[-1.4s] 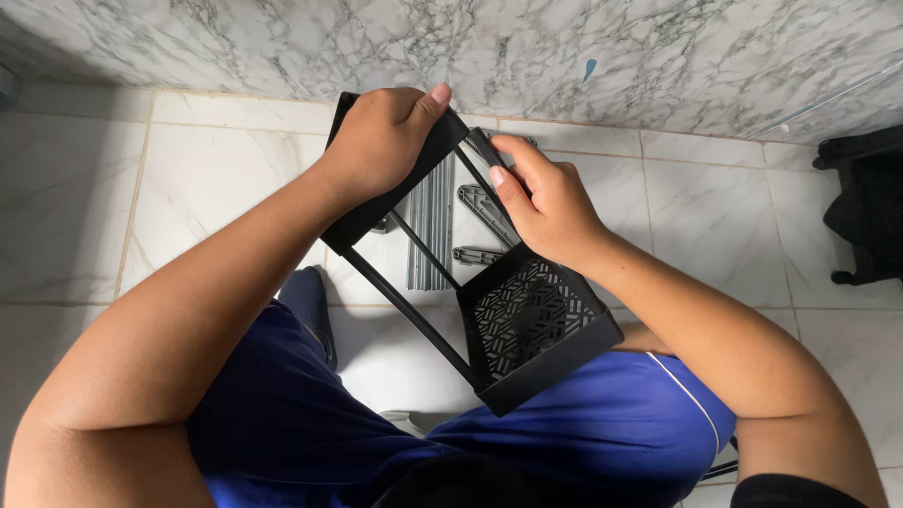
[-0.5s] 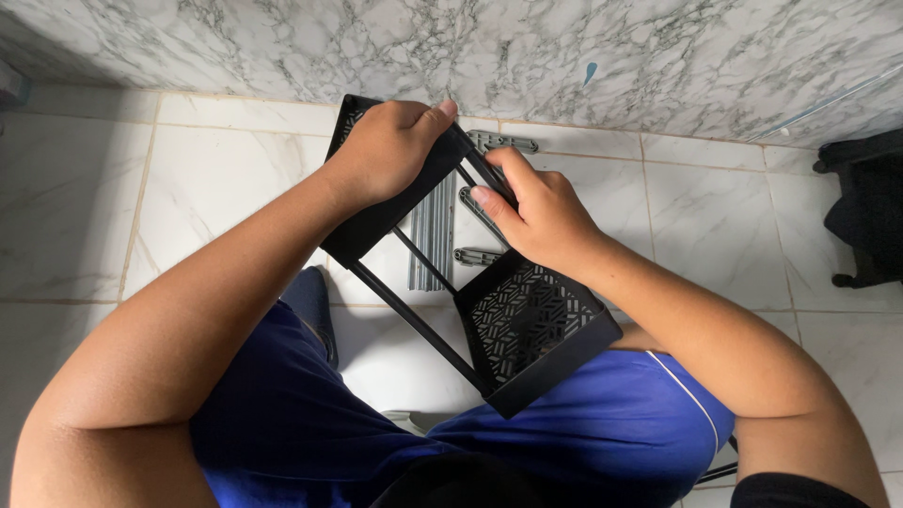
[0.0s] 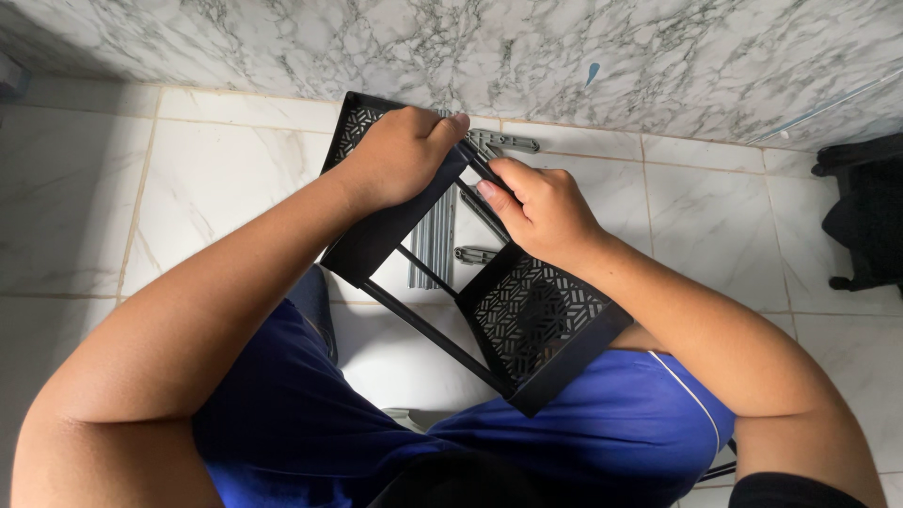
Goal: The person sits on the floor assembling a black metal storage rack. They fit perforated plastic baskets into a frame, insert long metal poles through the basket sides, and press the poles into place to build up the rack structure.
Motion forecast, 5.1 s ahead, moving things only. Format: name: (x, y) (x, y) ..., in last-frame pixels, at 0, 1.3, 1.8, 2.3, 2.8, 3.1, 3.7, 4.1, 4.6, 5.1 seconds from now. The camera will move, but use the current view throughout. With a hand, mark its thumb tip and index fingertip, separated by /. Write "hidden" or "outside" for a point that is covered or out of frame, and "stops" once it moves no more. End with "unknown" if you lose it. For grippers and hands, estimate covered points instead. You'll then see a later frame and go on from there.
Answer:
black two-tier basket rack: (473, 257) (463, 236) (481, 237) (494, 246) (487, 178) (504, 205) (507, 189) (491, 200) (505, 210) (501, 219)
left hand: (463, 119)/(444, 152) (461, 125)/(453, 146) (445, 145)/(453, 143) (457, 164)/(466, 159) (469, 147)/(472, 164) (440, 154)/(441, 173) (443, 180)/(411, 196) (473, 92)/(450, 136) (463, 112)/(476, 126) (476, 127)/(478, 140)
right hand: (483, 184)/(491, 178) (487, 174)/(491, 198) (482, 179)/(505, 188) (492, 191)/(510, 210) (509, 180)/(507, 191) (573, 137)/(607, 98) (609, 105)/(617, 111) (529, 149)/(542, 139) (505, 171)/(519, 161) (508, 180)/(529, 192)

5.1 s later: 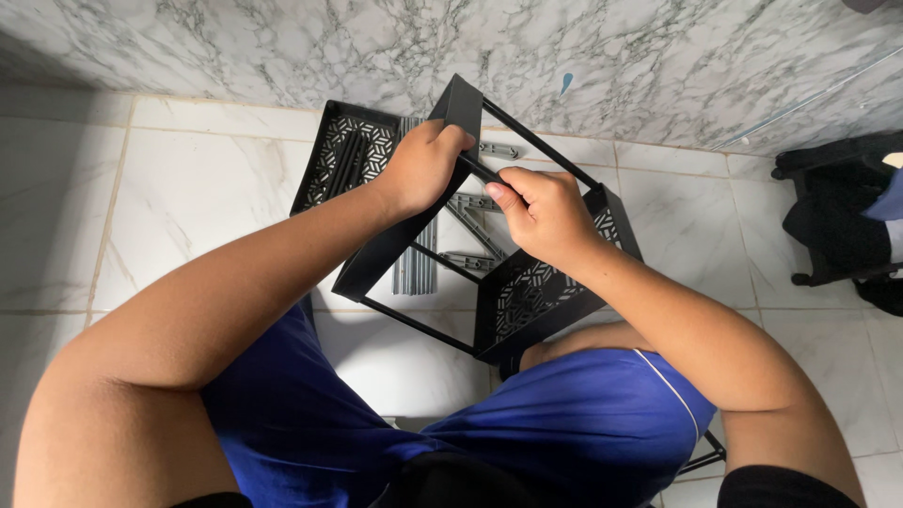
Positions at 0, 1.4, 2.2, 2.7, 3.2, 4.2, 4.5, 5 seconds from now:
black two-tier basket rack: (484, 223) (488, 173) (491, 236) (510, 251) (502, 252) (490, 252) (469, 213) (468, 224)
left hand: (457, 135)/(459, 147) (445, 143)/(446, 159) (444, 97)/(445, 119) (437, 123)/(450, 136) (443, 124)/(453, 152) (419, 133)/(445, 151) (363, 97)/(380, 126) (322, 119)/(351, 142)
right hand: (490, 185)/(510, 197) (540, 147)/(551, 135) (502, 172)/(521, 171) (504, 174)/(530, 180) (497, 177)/(520, 181) (480, 187)/(507, 194) (684, 115)/(604, 153) (699, 159)/(608, 196)

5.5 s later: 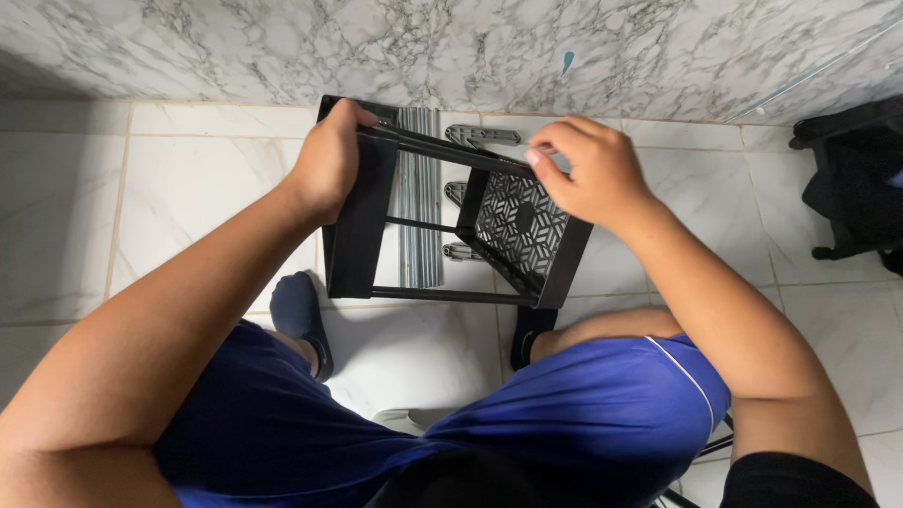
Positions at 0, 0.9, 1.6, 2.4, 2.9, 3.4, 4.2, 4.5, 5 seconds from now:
black two-tier basket rack: (454, 214) (483, 230) (498, 151) (502, 195) (509, 207) (515, 167) (506, 164) (496, 214) (496, 213)
left hand: (355, 109)/(380, 129) (403, 122)/(427, 148) (385, 30)/(414, 67) (413, 108)/(424, 113) (425, 109)/(444, 120) (443, 166)/(422, 172) (424, 99)/(437, 122) (419, 107)/(438, 135) (402, 123)/(425, 136)
right hand: (532, 153)/(537, 148) (481, 161)/(504, 175) (499, 229)/(527, 228) (499, 167)/(534, 167) (509, 164)/(545, 176) (638, 81)/(648, 124) (497, 237)/(521, 236) (513, 185)/(539, 191) (505, 189)/(539, 203)

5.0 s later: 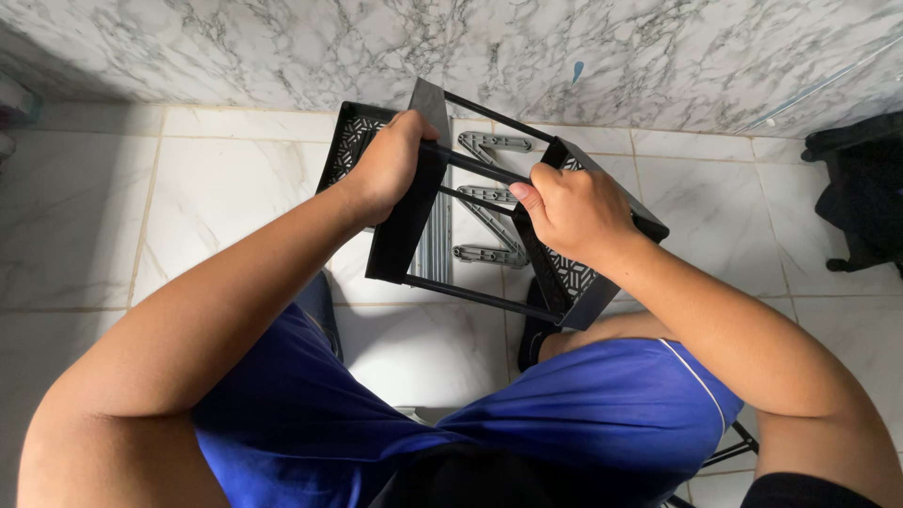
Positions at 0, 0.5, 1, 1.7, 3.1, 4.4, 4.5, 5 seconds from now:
black two-tier basket rack: (505, 209) (493, 165) (481, 158) (483, 209) (495, 141) (474, 174) (479, 173) (499, 164)
left hand: (417, 122)/(439, 136) (438, 98)/(451, 106) (389, 51)/(407, 74) (415, 101)/(440, 107) (364, 80)/(373, 86) (404, 113)/(381, 96) (380, 118)/(343, 102) (411, 163)/(405, 161)
right hand: (514, 185)/(547, 199) (529, 159)/(560, 169) (502, 258)/(503, 241) (521, 184)/(552, 195) (722, 101)/(673, 69) (579, 132)/(550, 148) (598, 134)/(563, 148) (596, 148)/(582, 151)

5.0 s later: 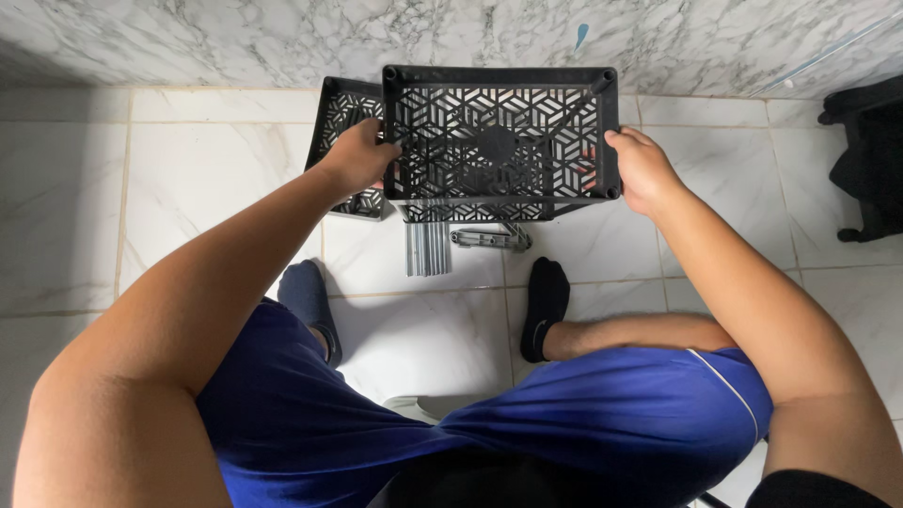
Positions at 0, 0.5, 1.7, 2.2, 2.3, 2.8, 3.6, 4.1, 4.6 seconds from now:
black metal pole: hidden hidden hidden hidden hidden (345, 146) (462, 53) (469, 74) (505, 69)
left hand: (402, 147)/(395, 144) (418, 160)/(425, 124) (336, 128)/(345, 130) (358, 239)/(341, 192) (359, 242)/(342, 198) (357, 227)/(331, 184) (435, 141)/(424, 115) (411, 165)/(405, 151) (401, 132)/(409, 129)
right hand: (603, 123)/(586, 127) (607, 140)/(593, 136) (352, 224)/(344, 222) (346, 191)/(336, 183) (350, 199)/(339, 190) (324, 193)/(333, 168) outside (515, 4)/(516, 8) outside

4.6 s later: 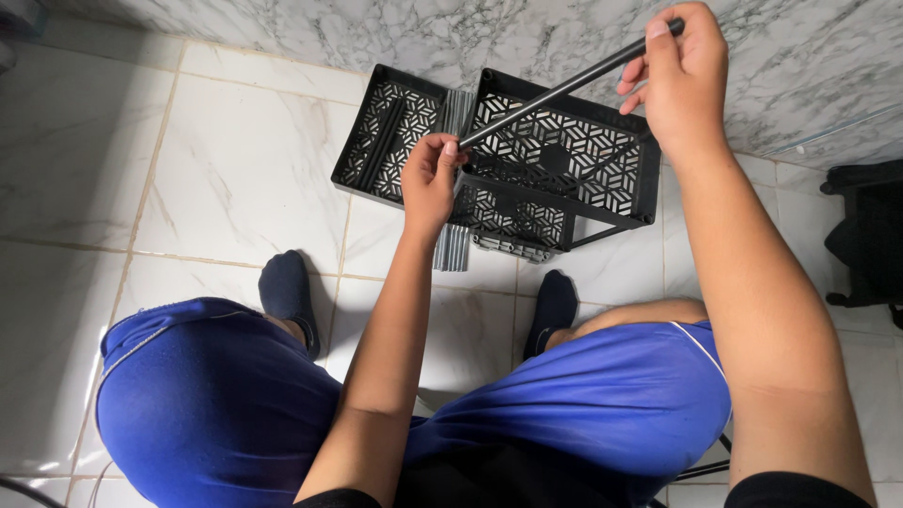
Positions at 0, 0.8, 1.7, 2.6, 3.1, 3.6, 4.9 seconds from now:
black metal pole: (567, 86) (587, 160) (589, 102) (520, 106) (519, 111) (511, 108) (521, 105)
left hand: (458, 126)/(465, 125) (443, 147)/(463, 149) (452, 145)/(474, 174) (455, 145)/(473, 183) (460, 146)/(475, 186) (459, 146)/(485, 175) (459, 149)/(478, 182)
right hand: (650, 19)/(646, 26) (504, 172)/(507, 167) (503, 132)/(488, 148) (459, 167)/(459, 162) (457, 171)/(466, 166) (501, 119)/(458, 175) (477, 150)/(484, 144)

